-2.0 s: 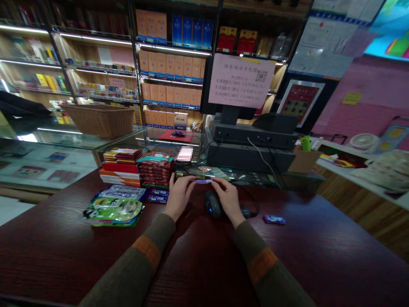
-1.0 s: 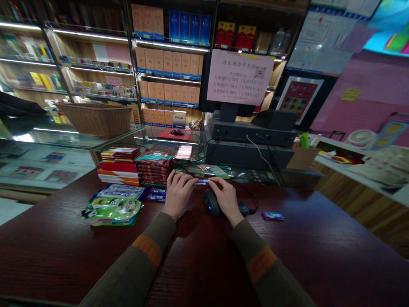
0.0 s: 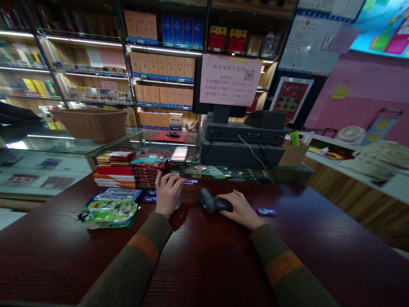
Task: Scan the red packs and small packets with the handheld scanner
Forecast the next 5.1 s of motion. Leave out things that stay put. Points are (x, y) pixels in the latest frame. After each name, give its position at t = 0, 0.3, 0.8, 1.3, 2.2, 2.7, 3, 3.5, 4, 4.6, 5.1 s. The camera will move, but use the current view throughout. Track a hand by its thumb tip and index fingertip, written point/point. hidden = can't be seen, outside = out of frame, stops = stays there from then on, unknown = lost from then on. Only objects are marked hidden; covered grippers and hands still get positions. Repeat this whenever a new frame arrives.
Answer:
small purple packet: (190, 182) (189, 182) (189, 182) (188, 182) (189, 182) (188, 182) (188, 181) (190, 182) (191, 185) (181, 185) (160, 187)
left hand: (183, 184)/(187, 180) (182, 183)/(186, 180) (182, 184)/(185, 181) (181, 183)/(185, 180) (181, 183)/(184, 180) (181, 182)/(184, 180) (181, 182)/(183, 180) (182, 184)/(185, 181) (182, 185)/(186, 182) (173, 186)/(176, 184) (151, 187)/(156, 185)
right hand: (221, 211)/(216, 198) (222, 209)/(217, 193) (222, 211)/(217, 197) (222, 213)/(216, 198) (224, 215)/(218, 200) (224, 217)/(219, 201) (223, 217)/(218, 200) (214, 188)/(210, 187) (199, 184)/(198, 182) (189, 186)/(190, 186) (171, 188)/(171, 189)

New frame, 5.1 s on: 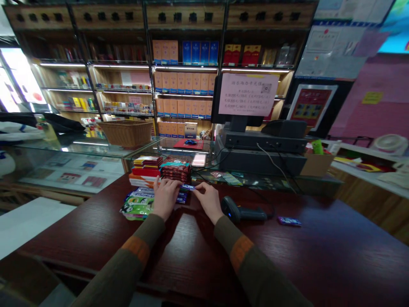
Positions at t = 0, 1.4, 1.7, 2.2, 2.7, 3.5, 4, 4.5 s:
small purple packet: (187, 188) (179, 194) stops
left hand: (179, 188)/(182, 186) (167, 193)/(172, 190) (167, 192)/(172, 189) (167, 193)/(172, 189) (166, 192)/(170, 189) (177, 188)/(181, 186) (203, 188)/(206, 181) (240, 194)/(240, 185)
right hand: (195, 190)/(195, 191) (189, 196)/(186, 194) (191, 197)/(187, 194) (190, 197)/(186, 195) (189, 197)/(185, 195) (200, 191)/(195, 187) (225, 189)/(220, 183) (263, 198)/(257, 191)

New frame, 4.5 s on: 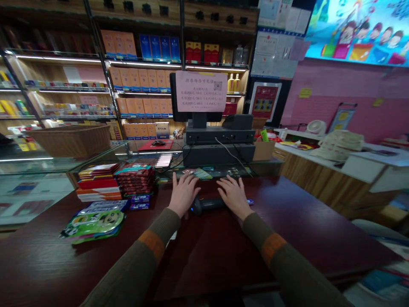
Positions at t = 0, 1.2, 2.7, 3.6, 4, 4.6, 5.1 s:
small purple packet: (250, 202) (250, 202) (206, 184) (180, 186) (178, 187) stops
left hand: (199, 188)/(200, 180) (241, 203)/(238, 198) (199, 185)/(201, 182) (173, 189)/(176, 183) (172, 192)/(175, 186) (169, 190)/(172, 185) (168, 190)/(170, 186)
right hand: (220, 188)/(216, 183) (254, 202)/(249, 198) (215, 186)/(212, 182) (188, 185)/(185, 183) (185, 185)/(183, 184) (196, 187)/(193, 184) (205, 213)/(201, 196)

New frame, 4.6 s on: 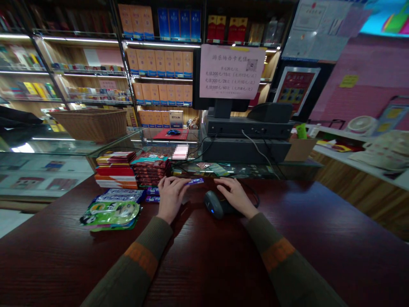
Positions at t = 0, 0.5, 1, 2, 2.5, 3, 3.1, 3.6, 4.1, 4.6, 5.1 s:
small purple packet: (196, 182) (194, 182) (191, 182) (188, 181) (188, 181) (189, 182) (189, 182) (189, 182) (184, 182) (167, 188) (157, 194)
left hand: (188, 186)/(191, 181) (186, 186)/(188, 182) (183, 187)/(186, 181) (181, 186)/(181, 174) (182, 186)/(181, 175) (182, 187)/(182, 176) (182, 186)/(182, 176) (181, 187)/(182, 179) (175, 187)/(176, 179) (153, 193)/(162, 181) (141, 202)/(150, 185)
right hand: (218, 186)/(213, 182) (227, 217)/(222, 196) (225, 212)/(220, 197) (221, 215)/(219, 201) (222, 216)/(219, 201) (226, 214)/(223, 201) (225, 214)/(223, 200) (214, 191)/(209, 182) (195, 189)/(190, 180) (176, 198)/(175, 183) (164, 205)/(163, 189)

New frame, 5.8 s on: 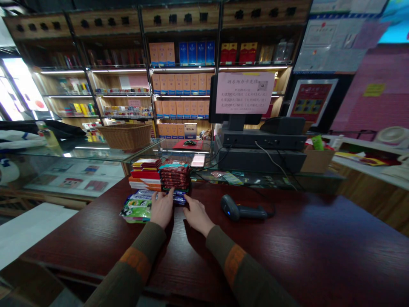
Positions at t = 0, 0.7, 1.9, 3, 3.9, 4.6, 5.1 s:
left hand: (168, 201)/(173, 188) (169, 200)/(172, 202) (166, 201)/(171, 202) (167, 201)/(171, 203) (182, 198)/(185, 198) (203, 180)/(204, 167) (204, 171)/(203, 170)
right hand: (185, 209)/(183, 194) (187, 211)/(186, 196) (182, 215)/(178, 205) (186, 212)/(181, 204) (210, 195)/(205, 189) (263, 193)/(257, 191) (262, 193)/(256, 191)

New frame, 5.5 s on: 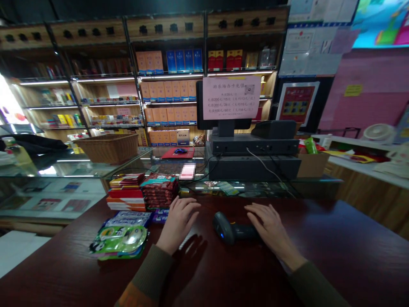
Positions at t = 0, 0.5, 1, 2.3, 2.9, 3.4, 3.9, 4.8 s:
red and teal pack: (160, 181) (160, 181) (160, 181) (160, 181) (157, 182) (159, 183) (160, 183) (174, 183)
left hand: (195, 212)/(200, 206) (163, 199)/(164, 191) (173, 205)/(176, 198) (140, 199)/(138, 190) (146, 194)/(140, 184) (148, 194)/(144, 183) (148, 194)/(146, 183) (160, 196)/(162, 182)
right hand: (250, 214)/(244, 209) (240, 240)/(235, 222) (242, 240)/(234, 224) (187, 223)/(180, 212) (174, 201)/(173, 187) (171, 191)/(169, 181) (174, 192)/(168, 181) (191, 189)/(186, 180)

